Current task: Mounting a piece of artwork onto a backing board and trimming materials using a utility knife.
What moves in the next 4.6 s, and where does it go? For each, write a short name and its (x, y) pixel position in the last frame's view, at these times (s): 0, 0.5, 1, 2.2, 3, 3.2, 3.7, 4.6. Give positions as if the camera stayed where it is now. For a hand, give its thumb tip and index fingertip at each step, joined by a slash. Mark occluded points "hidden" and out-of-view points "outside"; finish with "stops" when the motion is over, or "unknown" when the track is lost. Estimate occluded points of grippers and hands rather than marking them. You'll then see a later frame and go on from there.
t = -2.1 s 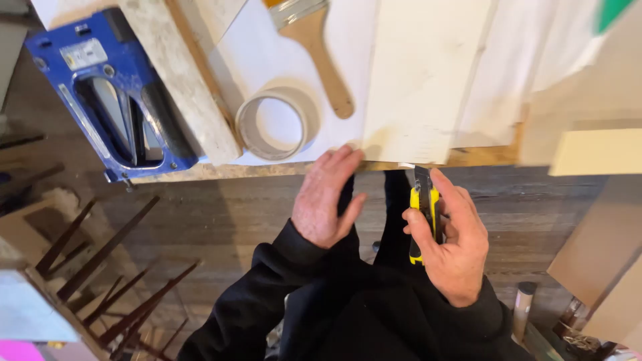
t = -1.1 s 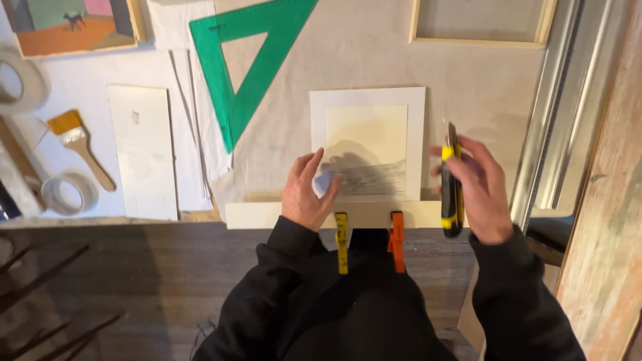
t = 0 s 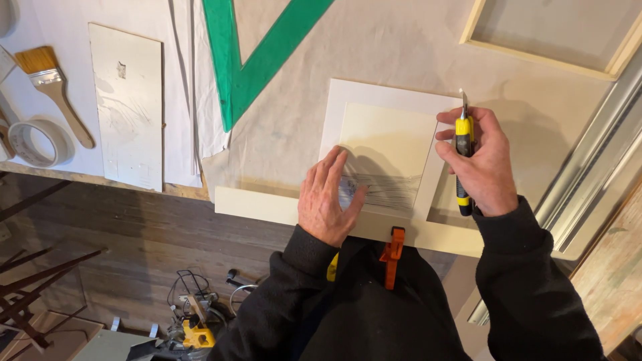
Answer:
yellow and black utility knife: (464, 155) (459, 143) (472, 158) (476, 156) (475, 123) (452, 98) (374, 36) (369, 45)
small white tape strip with peel-off liner: (461, 91) (447, 101) (481, 89) (489, 85) (412, 94) hidden hidden (368, 128)
left hand: (366, 188)/(347, 151) (366, 171)/(349, 135) (364, 171)/(348, 133) (361, 152)/(343, 111) (353, 163)/(356, 145) (348, 171)/(350, 156) (350, 167)/(351, 146) (365, 181)/(361, 159)
right hand: (440, 144)/(454, 113) (441, 146)/(456, 118) (448, 149)/(465, 118) (449, 144)/(468, 112) (460, 114)/(445, 95) (446, 105)/(422, 90) (382, 89)/(379, 93) (377, 100)/(374, 107)

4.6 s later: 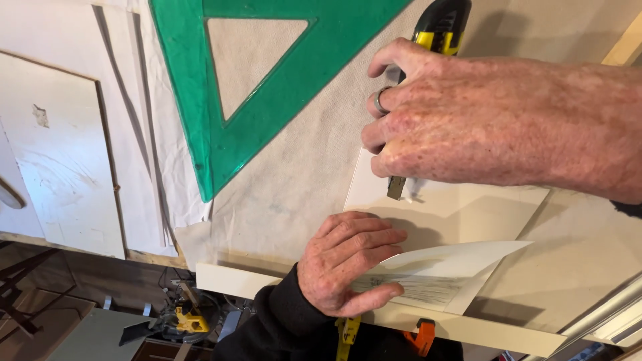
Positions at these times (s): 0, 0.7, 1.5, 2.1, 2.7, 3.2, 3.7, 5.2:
yellow and black utility knife: (426, 65) (423, 64) (416, 71) (412, 73) (412, 80) (410, 80) (408, 81) (500, 186)
cream paper with pencil drawing: (441, 273) (444, 270) (438, 258) (432, 253) (436, 258) (438, 256) (436, 256) (423, 256)
small white tape strip with peel-off liner: (410, 196) (409, 197) (401, 197) (400, 195) (399, 200) hidden hidden (397, 196)
left hand: (405, 288)/(399, 250) (406, 278)/(392, 239) (393, 242)/(391, 219) (388, 242)/(386, 212) (401, 257)/(386, 233) (400, 259)/(388, 225) (399, 260)/(392, 217) (380, 237)/(377, 222)
right hand: (428, 154)/(422, 164) (429, 151)/(428, 163) (424, 154)/(412, 167) (428, 154)/(411, 172) (432, 159)/(419, 177) (424, 162)/(420, 178) (423, 163)/(415, 179) (434, 218)/(450, 180)

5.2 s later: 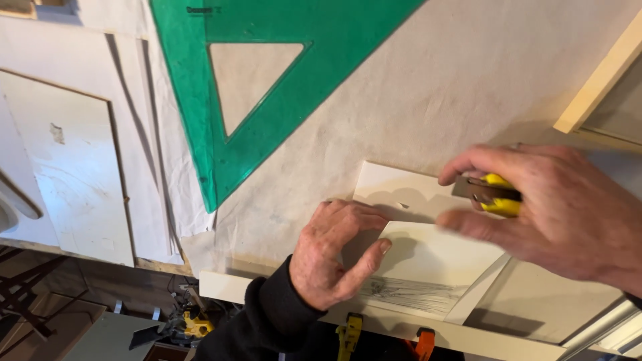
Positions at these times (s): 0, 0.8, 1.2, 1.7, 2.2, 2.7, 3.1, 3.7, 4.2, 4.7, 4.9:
yellow and black utility knife: (507, 196) (470, 182) (451, 199) (446, 193) (448, 188) (460, 194) (550, 201) (539, 222) (524, 224) (586, 212) (595, 218)
cream paper with pencil drawing: (429, 266) (434, 269) (434, 272) (432, 275) (437, 275) (433, 271) (437, 273) (440, 281) (441, 286) (442, 273) (444, 254)
left hand: (386, 247)/(383, 231) (385, 272)/(386, 234) (383, 276)/(389, 237) (381, 282)/(387, 240) (383, 284)/(390, 239) (383, 283)/(388, 238) (373, 274)/(393, 239) (372, 277)/(397, 265) (375, 279)/(399, 265) (379, 260)/(386, 234) (398, 217)/(389, 180)
right hand: (440, 227)/(456, 189) (431, 199)/(427, 171) (433, 215)/(426, 210) (426, 206)/(437, 214) (420, 205)/(429, 212) (439, 208)/(447, 214) (509, 211)/(495, 199) (503, 237)/(502, 226) (490, 236)/(495, 231) (549, 227)/(545, 205) (527, 233)/(555, 219)

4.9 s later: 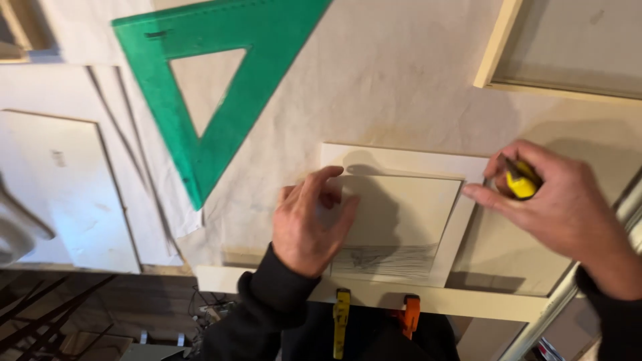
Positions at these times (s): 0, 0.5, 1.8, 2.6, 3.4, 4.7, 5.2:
yellow and black utility knife: (522, 178) (504, 178) (557, 171) stops
cream paper with pencil drawing: (394, 226) (404, 213) (389, 224) stops
left hand: (355, 201)/(341, 169) (361, 180)/(344, 164) (353, 201)/(357, 181) (325, 229)/(317, 202) (357, 231)/(339, 191) (352, 230)/(332, 192) (352, 231)/(332, 193)
right hand: (473, 202)/(494, 186) (460, 192)/(496, 187) (426, 224)/(442, 189) (456, 238)/(474, 208) (471, 244)/(471, 210) (470, 205)/(473, 175) (467, 203)/(469, 173)

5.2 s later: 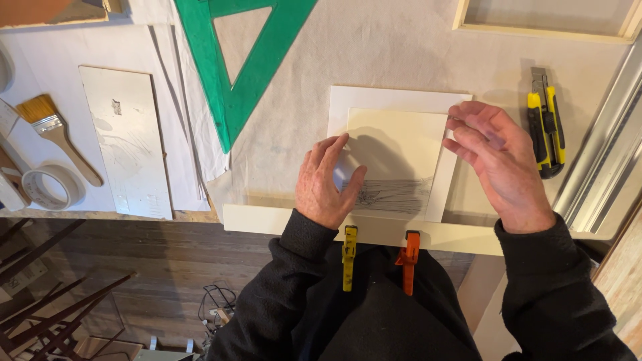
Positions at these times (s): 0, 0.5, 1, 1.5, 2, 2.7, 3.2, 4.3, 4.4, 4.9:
cream paper with pencil drawing: (392, 163) (398, 169) (396, 173) (384, 175) (376, 174) (377, 172) (378, 177) stops
left hand: (362, 171)/(344, 136) (362, 154)/(367, 113) (385, 141)/(388, 126) (350, 140)/(365, 129) (328, 153)/(366, 147) (319, 155)/(364, 151) (320, 166)/(358, 158) (317, 167)/(358, 158) (317, 166)/(358, 158) (327, 173)/(360, 160)
right hand: (460, 133)/(461, 109) (453, 139)/(460, 107) (467, 124)/(457, 113) (446, 147)/(436, 128) (440, 143)/(425, 128) (445, 140)/(427, 131) (446, 139)/(426, 125) (450, 127)/(425, 124) (459, 128)/(432, 124) (491, 96)/(485, 86)

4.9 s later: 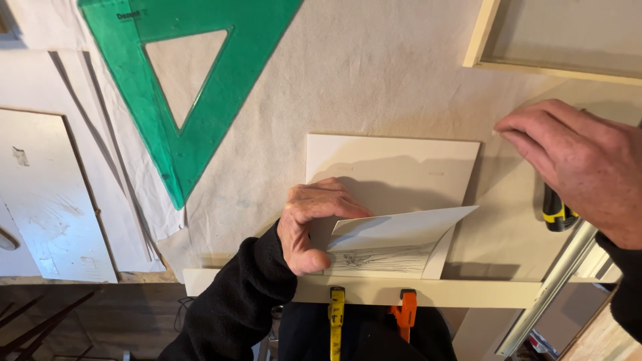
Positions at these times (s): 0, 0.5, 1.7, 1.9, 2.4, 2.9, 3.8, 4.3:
cream paper with pencil drawing: (391, 242) (400, 253) (395, 247) (395, 247) (398, 248) (402, 248) (404, 248) (397, 246)
small white tape liner scrap: (495, 132) (459, 89) stops
left hand: (333, 269)/(366, 226) (351, 277)/(381, 231) (351, 270)/(376, 229) (352, 268)/(376, 229) (355, 268)/(376, 229) (356, 267)/(381, 230) (358, 268)/(380, 229) (354, 261)/(377, 229)
right hand: (517, 136)/(511, 126) (501, 107)/(505, 100) (390, 163)/(356, 166) (389, 164)/(358, 166) (390, 164)/(358, 166) (403, 161)/(351, 164) (387, 155)/(368, 165) (416, 86)/(408, 83)

